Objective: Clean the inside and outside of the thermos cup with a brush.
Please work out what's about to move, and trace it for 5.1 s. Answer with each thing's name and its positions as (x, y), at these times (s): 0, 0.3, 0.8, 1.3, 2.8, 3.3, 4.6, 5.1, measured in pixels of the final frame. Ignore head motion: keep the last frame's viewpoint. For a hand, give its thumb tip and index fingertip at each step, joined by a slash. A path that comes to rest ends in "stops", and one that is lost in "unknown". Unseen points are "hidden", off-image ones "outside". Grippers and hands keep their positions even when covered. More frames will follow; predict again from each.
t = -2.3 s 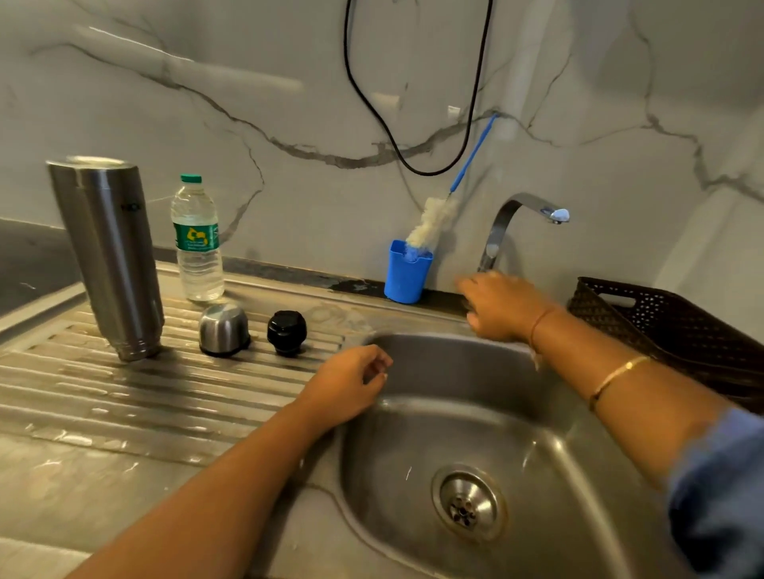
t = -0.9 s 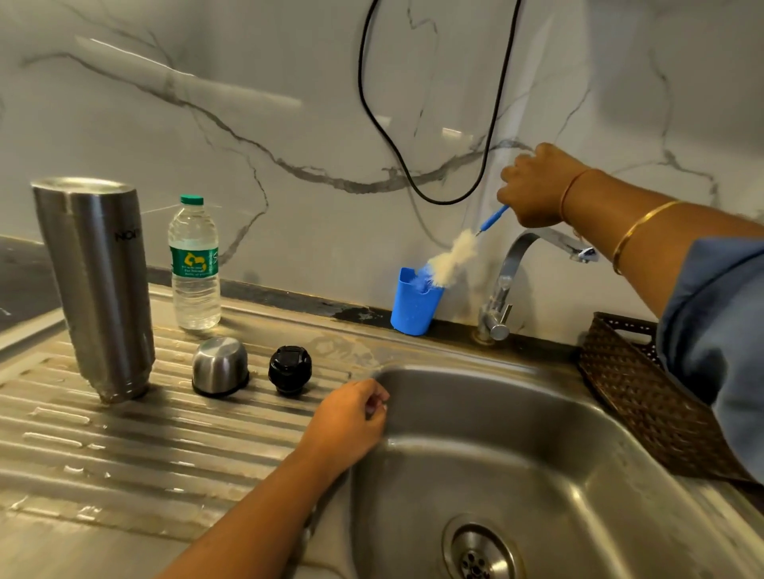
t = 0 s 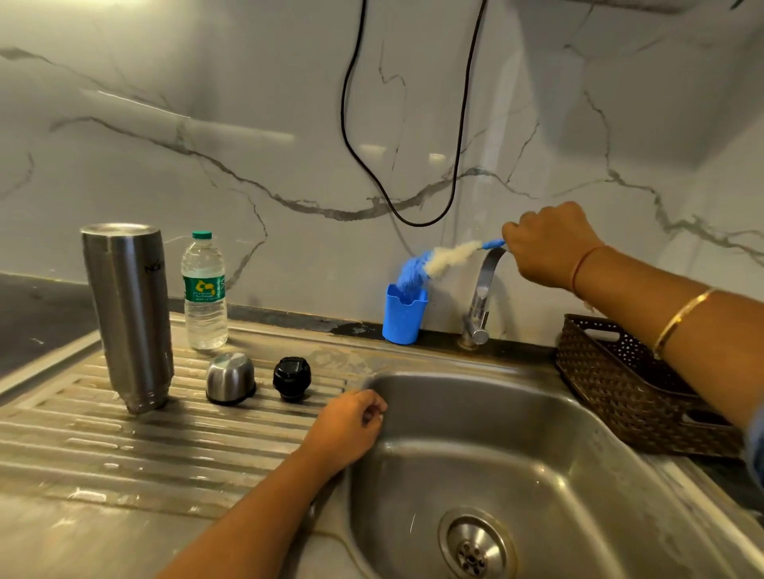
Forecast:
stainless steel thermos body: (131, 315) (131, 315) (131, 315) (131, 315) (335, 278) (364, 202) (428, 243) (405, 313)
blue and white bottle brush: (466, 251) (468, 265) (491, 283) (487, 350) (520, 366) (525, 344) (510, 357) (498, 395)
left hand: (380, 410)/(388, 402) (379, 414)/(388, 405) (354, 419)/(371, 410) (176, 434)/(162, 427) (375, 315)/(324, 299) (405, 206)/(389, 217) (454, 266)/(424, 269) (431, 322)/(416, 334)
right hand: (515, 237)/(523, 239) (517, 258)/(518, 253) (539, 308)/(542, 314) (541, 392)/(539, 394) (537, 415)/(562, 456) (534, 404)/(555, 444) (516, 404)/(541, 449) (514, 426)/(528, 467)

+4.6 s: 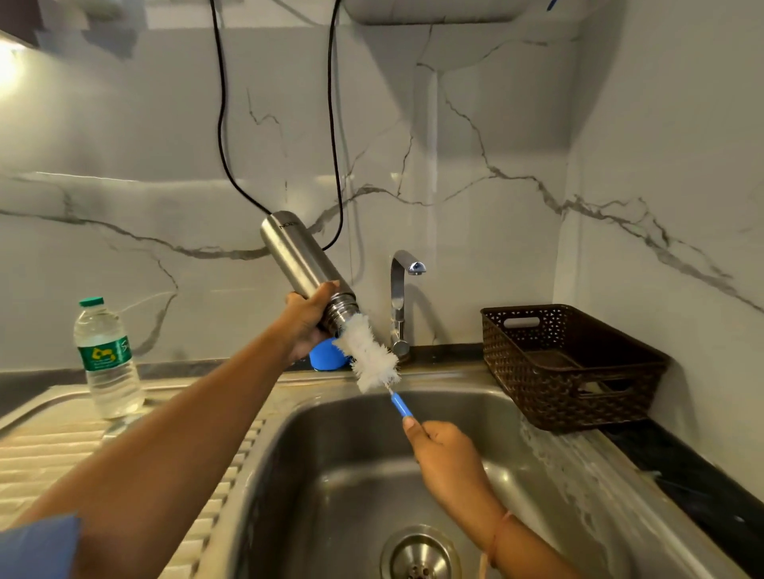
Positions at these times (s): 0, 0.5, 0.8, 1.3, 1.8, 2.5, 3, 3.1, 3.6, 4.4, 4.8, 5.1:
stainless steel thermos body: (309, 269) (299, 341) (333, 353) (327, 395) (304, 377) (280, 329) (304, 294) (317, 289) (291, 311) (288, 314) (297, 312) (301, 319)
blue and white bottle brush: (377, 369) (366, 409) (367, 401) (383, 443) (360, 441) (349, 400) (376, 370) (367, 377) (342, 380) (365, 382) (368, 385) (357, 398)
left hand: (340, 287)/(322, 294) (329, 345)/(326, 359) (360, 364)/(361, 370) (368, 403)/(353, 406) (341, 392)/(328, 392) (341, 343)/(304, 350) (367, 313)/(320, 318) (372, 314)/(332, 317) (342, 322)/(309, 332) (350, 330)/(308, 334) (357, 332)/(316, 336) (355, 335)/(318, 342)
right hand: (404, 414)/(424, 455) (401, 437)/(410, 477) (389, 430)/(391, 462) (407, 464)/(404, 441) (369, 457)/(375, 468) (350, 413)/(359, 424) (376, 380)/(384, 395) (372, 378)/(365, 411) (343, 386)/(334, 406) (372, 401)/(378, 401) (371, 404)/(373, 410) (362, 387)/(361, 416)

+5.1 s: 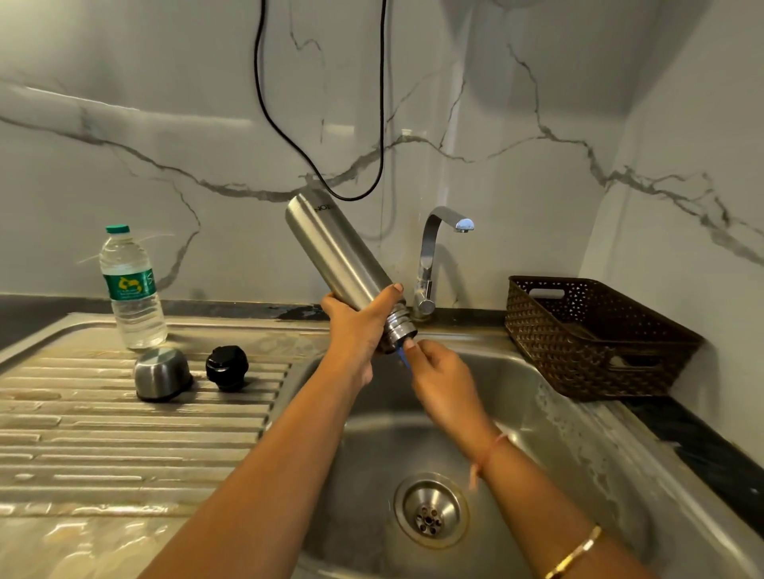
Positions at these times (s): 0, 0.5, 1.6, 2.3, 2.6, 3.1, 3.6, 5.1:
stainless steel thermos body: (349, 265) (358, 250) (299, 251) (283, 245) (279, 243) (291, 243) (298, 241) (299, 251)
blue and white bottle brush: (400, 349) (403, 345) (383, 332) (373, 338) (384, 328) (384, 335) (386, 347) (407, 338)
left hand: (401, 287)/(357, 291) (408, 282)/(366, 277) (364, 268)/(316, 277) (345, 263)/(299, 273) (348, 262)/(295, 270) (355, 263)/(305, 271) (358, 266)/(309, 269) (364, 268)/(318, 277)
right hand: (406, 338)/(403, 366) (409, 342)/(396, 368) (416, 364)/(419, 361) (405, 359)/(391, 384) (420, 363)/(426, 362) (406, 364)/(414, 369) (416, 365)/(408, 401) (433, 368)/(438, 380)

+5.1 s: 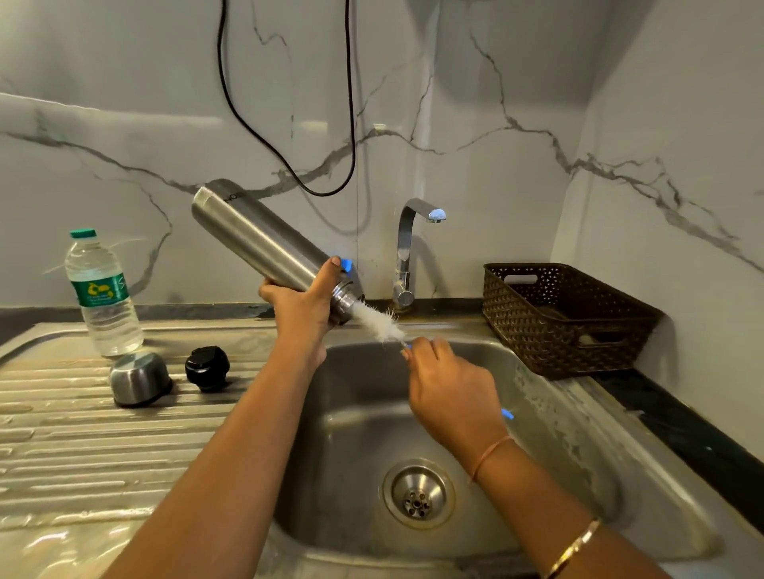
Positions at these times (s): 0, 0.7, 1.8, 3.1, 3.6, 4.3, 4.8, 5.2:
stainless steel thermos body: (275, 247) (284, 258) (286, 249) (280, 223) (281, 225) (247, 225) (303, 302) (302, 314)
blue and white bottle brush: (386, 327) (383, 334) (385, 340) (416, 352) (421, 352) (460, 358) (441, 311) (375, 251)
left hand: (340, 261)/(295, 272) (343, 264)/(302, 281) (346, 264)/(302, 276) (338, 236)/(300, 253) (332, 231)/(296, 250) (303, 232)/(266, 251) (353, 335)/(291, 320) (360, 358)/(313, 334)
right hand: (412, 355)/(417, 366) (414, 362)/(411, 366) (405, 367)/(419, 387) (438, 368)/(439, 399) (455, 364)/(450, 394) (484, 388)/(496, 407) (470, 332)/(472, 337) (414, 246)/(417, 251)

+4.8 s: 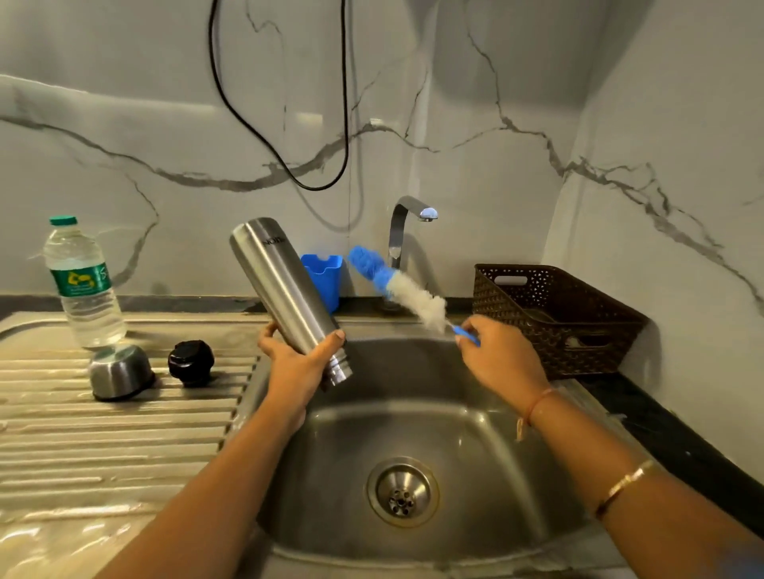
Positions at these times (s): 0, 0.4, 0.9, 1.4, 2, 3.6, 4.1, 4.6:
stainless steel thermos body: (290, 298) (289, 310) (286, 313) (283, 320) (267, 300) (322, 272) (346, 279) (376, 288)
blue and white bottle brush: (430, 310) (365, 249) (347, 234) (373, 215) (420, 318) hidden (421, 366) (407, 381)
left hand: (340, 333)/(277, 317) (347, 356)/(300, 331) (346, 351)/(290, 329) (343, 355)/(288, 335) (331, 324)/(278, 318) (371, 307)/(338, 296) (374, 303)/(348, 304) (411, 317)/(369, 308)
right hand: (458, 332)/(460, 337) (404, 245)/(407, 250) (381, 219)/(381, 224) (405, 223)/(413, 225) (452, 337)/(462, 364) unknown

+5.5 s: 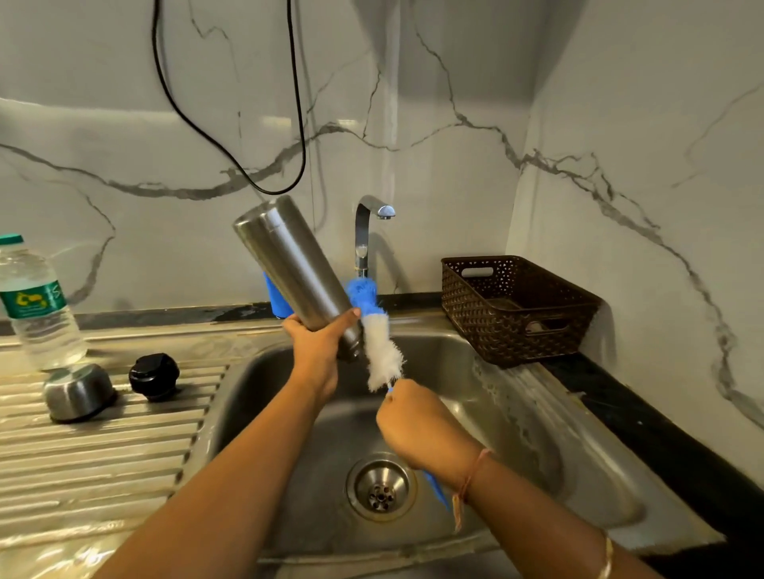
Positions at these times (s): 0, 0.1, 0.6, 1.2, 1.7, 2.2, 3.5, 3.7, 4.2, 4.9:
stainless steel thermos body: (298, 276) (293, 272) (297, 296) (305, 290) (308, 285) (320, 276) (288, 370) (286, 363) (290, 365) (315, 363)
blue and white bottle brush: (384, 364) (383, 356) (389, 325) (382, 340) (384, 348) (366, 364) (331, 242) (314, 244) (297, 232) (332, 206)
left hand: (358, 312)/(314, 307) (349, 304)/(314, 300) (362, 318)/(326, 310) (360, 320)/(326, 316) (358, 308)/(322, 310) (348, 285)/(350, 297) (315, 369)/(291, 388) (315, 365)/(279, 383) (312, 365)/(278, 381) (328, 376)/(322, 387)
right hand: (388, 402)/(380, 415) (390, 393)/(383, 402) (388, 364)/(379, 362) (386, 372)/(379, 384) (392, 387)/(385, 389) (389, 385)/(376, 397) (366, 239)/(371, 246) (348, 226)/(358, 226) (333, 197)/(340, 204) (369, 204)/(392, 212)

